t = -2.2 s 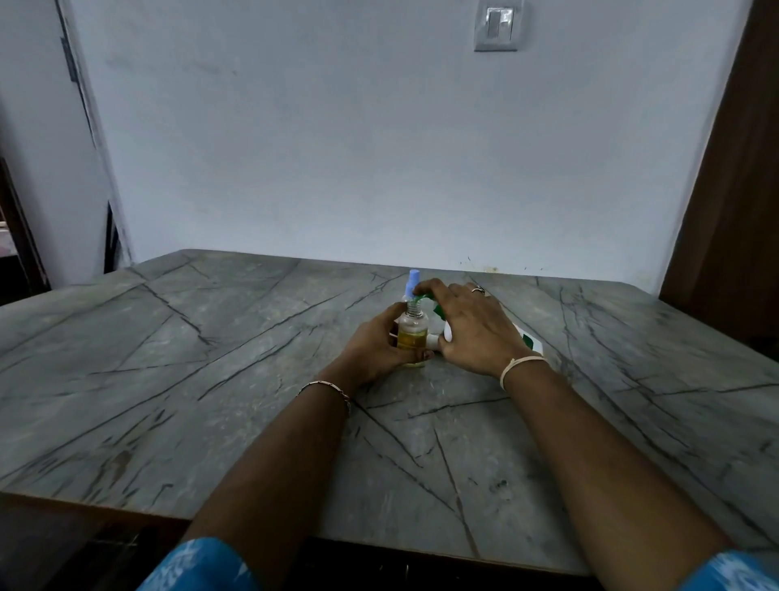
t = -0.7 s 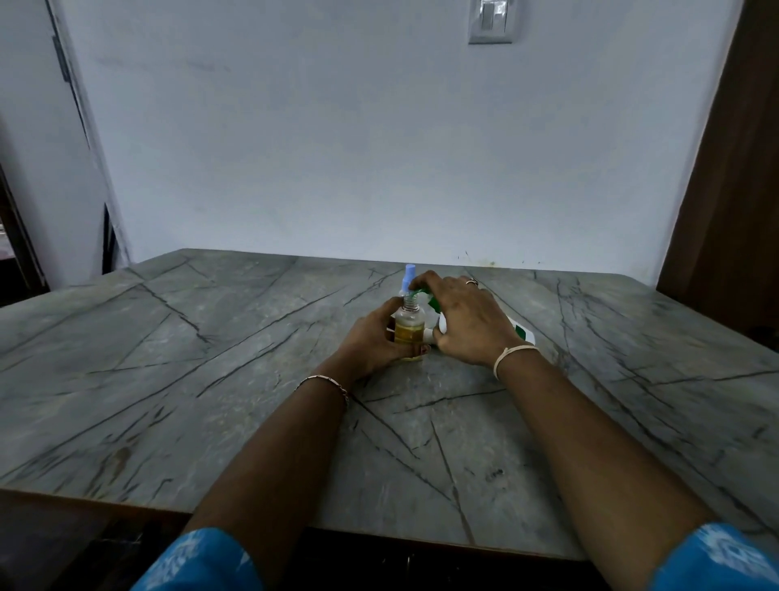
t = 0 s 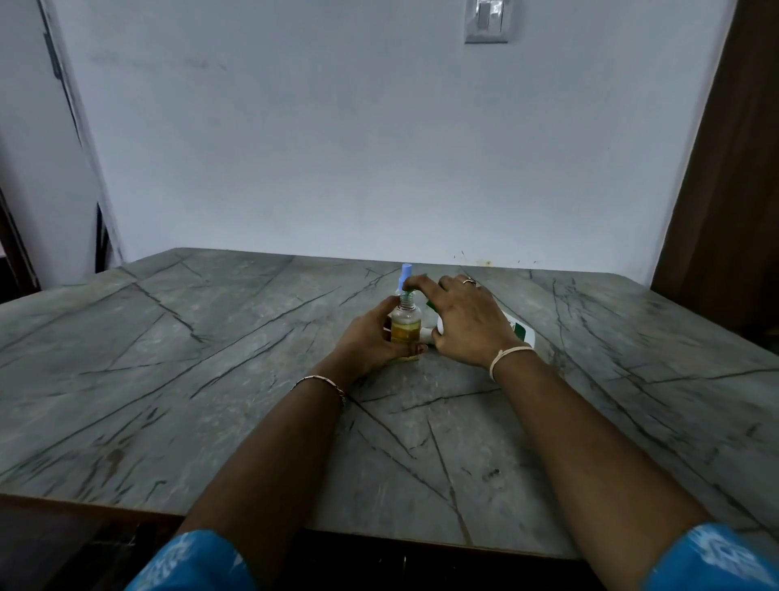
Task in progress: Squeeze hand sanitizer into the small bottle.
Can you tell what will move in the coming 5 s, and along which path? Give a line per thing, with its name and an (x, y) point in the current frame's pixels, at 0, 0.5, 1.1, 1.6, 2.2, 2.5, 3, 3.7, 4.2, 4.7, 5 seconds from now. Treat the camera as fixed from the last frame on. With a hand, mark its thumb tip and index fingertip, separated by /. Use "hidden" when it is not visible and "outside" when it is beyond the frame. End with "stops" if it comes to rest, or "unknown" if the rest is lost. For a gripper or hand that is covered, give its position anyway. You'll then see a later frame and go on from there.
right hand: (427, 327)/(409, 275) (428, 326)/(411, 276) (428, 325)/(410, 276) (428, 324)/(411, 278) (425, 325)/(413, 275) (425, 336)/(409, 267) (426, 348)/(424, 251) (422, 336)/(414, 264) (424, 335)/(414, 268) stops

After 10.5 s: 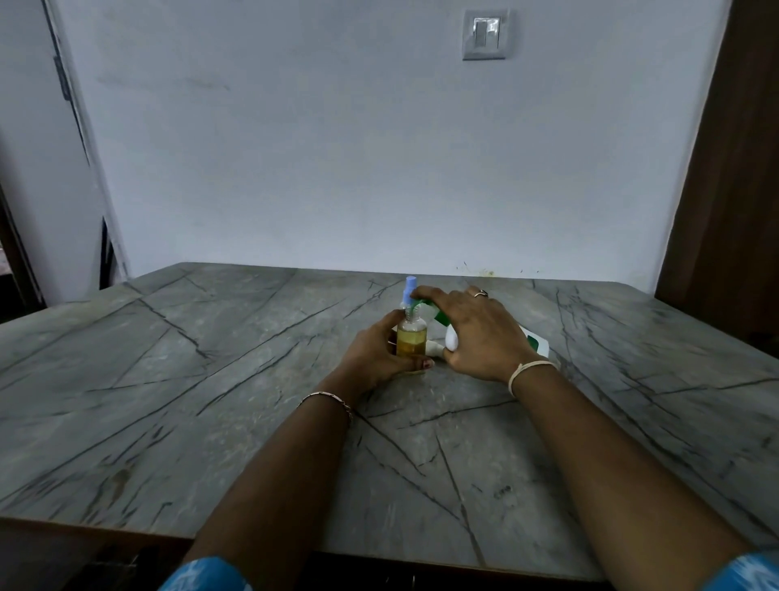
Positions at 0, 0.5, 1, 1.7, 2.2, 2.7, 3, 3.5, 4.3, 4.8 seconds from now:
white sanitizer bottle with green pump: (492, 347) (491, 348) (491, 349) (487, 347) (487, 348) (486, 346) (489, 347) (489, 346) (496, 335) (506, 321)
right hand: (435, 346)/(417, 284) (434, 345)/(417, 283) (427, 346)/(416, 284) (431, 342)/(419, 289) (430, 343)/(419, 291) (429, 342)/(418, 289) (428, 343)/(416, 286) (428, 344)/(416, 286) (462, 322)/(474, 265) (491, 290)/(511, 254)

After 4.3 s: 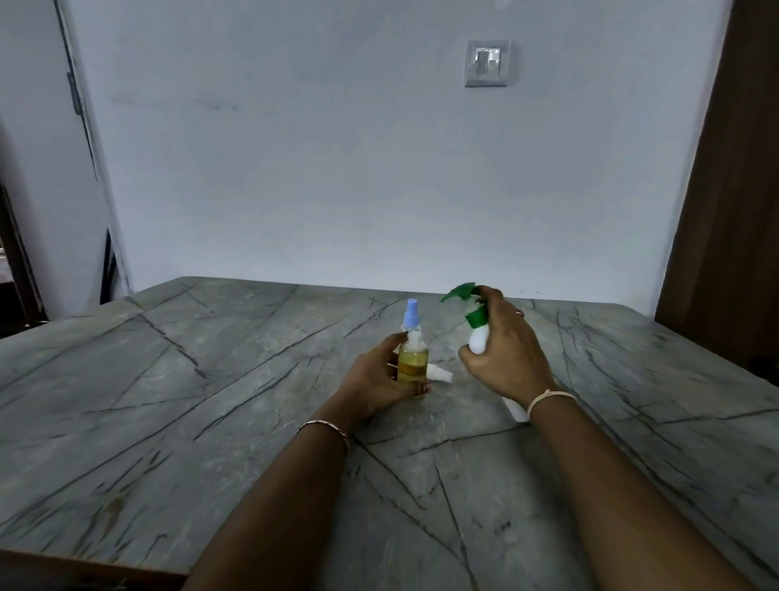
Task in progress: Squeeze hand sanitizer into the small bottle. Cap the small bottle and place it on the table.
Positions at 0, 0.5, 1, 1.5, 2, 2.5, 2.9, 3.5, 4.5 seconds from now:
small clear bottle of yellow liquid: (413, 364) (413, 365) (414, 365) (398, 358) (396, 357) (394, 357) (395, 359) (410, 364) (406, 363)
white sanitizer bottle with green pump: (495, 359) (513, 341) (515, 338) (511, 331) stops
white spray cap with tube: (439, 374) (439, 374) (439, 374) (439, 374) (446, 361) (446, 329) (446, 314) (458, 291) (424, 317)
left hand: (430, 387)/(411, 332) (432, 384)/(414, 344) (432, 383)/(414, 348) (418, 373)/(395, 345) (415, 375)/(394, 348) (412, 375)/(390, 344) (413, 368)/(391, 339) (423, 378)/(410, 346) (428, 357)/(412, 319)
right hand: (462, 346)/(474, 289) (491, 314)/(511, 278) (496, 303)/(556, 262) (436, 363)/(433, 330) (437, 363)/(441, 351) (433, 329)/(438, 324) (434, 318)/(434, 308) (446, 288)/(452, 302) (415, 324)/(427, 332)

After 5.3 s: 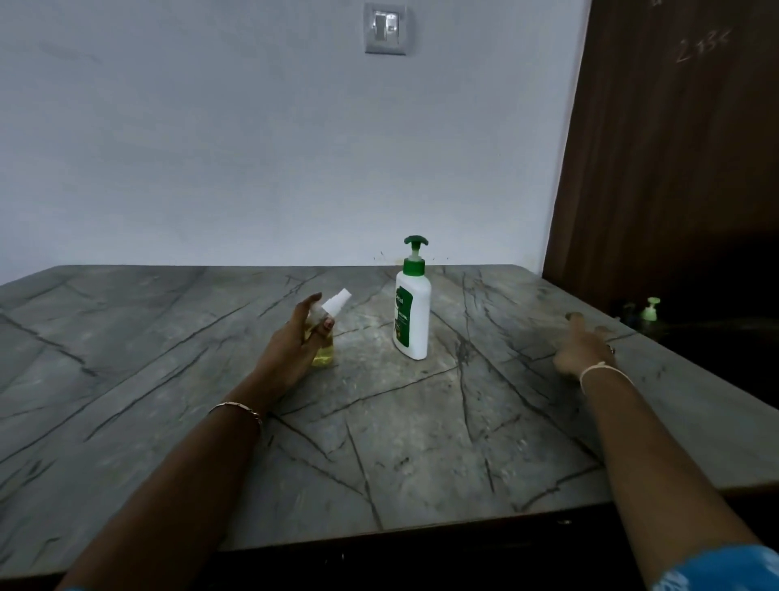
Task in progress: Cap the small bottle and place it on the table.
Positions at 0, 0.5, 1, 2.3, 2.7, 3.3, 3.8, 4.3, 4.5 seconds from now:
small clear bottle of yellow liquid: (321, 340) (314, 336) (307, 333) (303, 333) (303, 333) (305, 333) (308, 332) (312, 335) (314, 337)
white spray cap with tube: (336, 302) (328, 301) (320, 299) (315, 300) (316, 300) (318, 297) (362, 250) (323, 273) (317, 277)
clear spray bottle with blue cap: (424, 290) (488, 283) (433, 281) (447, 324) stops
left hand: (328, 319)/(321, 294) (321, 316)/(313, 304) (312, 314)/(302, 307) (311, 315)/(300, 307) (311, 314)/(301, 309) (311, 316)/(303, 312) (329, 334)/(307, 305) (335, 338)/(313, 310) (334, 339)/(316, 319)
right hand: (563, 356)/(574, 319) (479, 285)/(493, 266) (419, 283)/(441, 267) (428, 342)/(449, 301) (445, 232)/(490, 224) (304, 296)/(320, 287) (350, 252)/(365, 229) (317, 280)/(321, 246) (316, 287)/(314, 246)

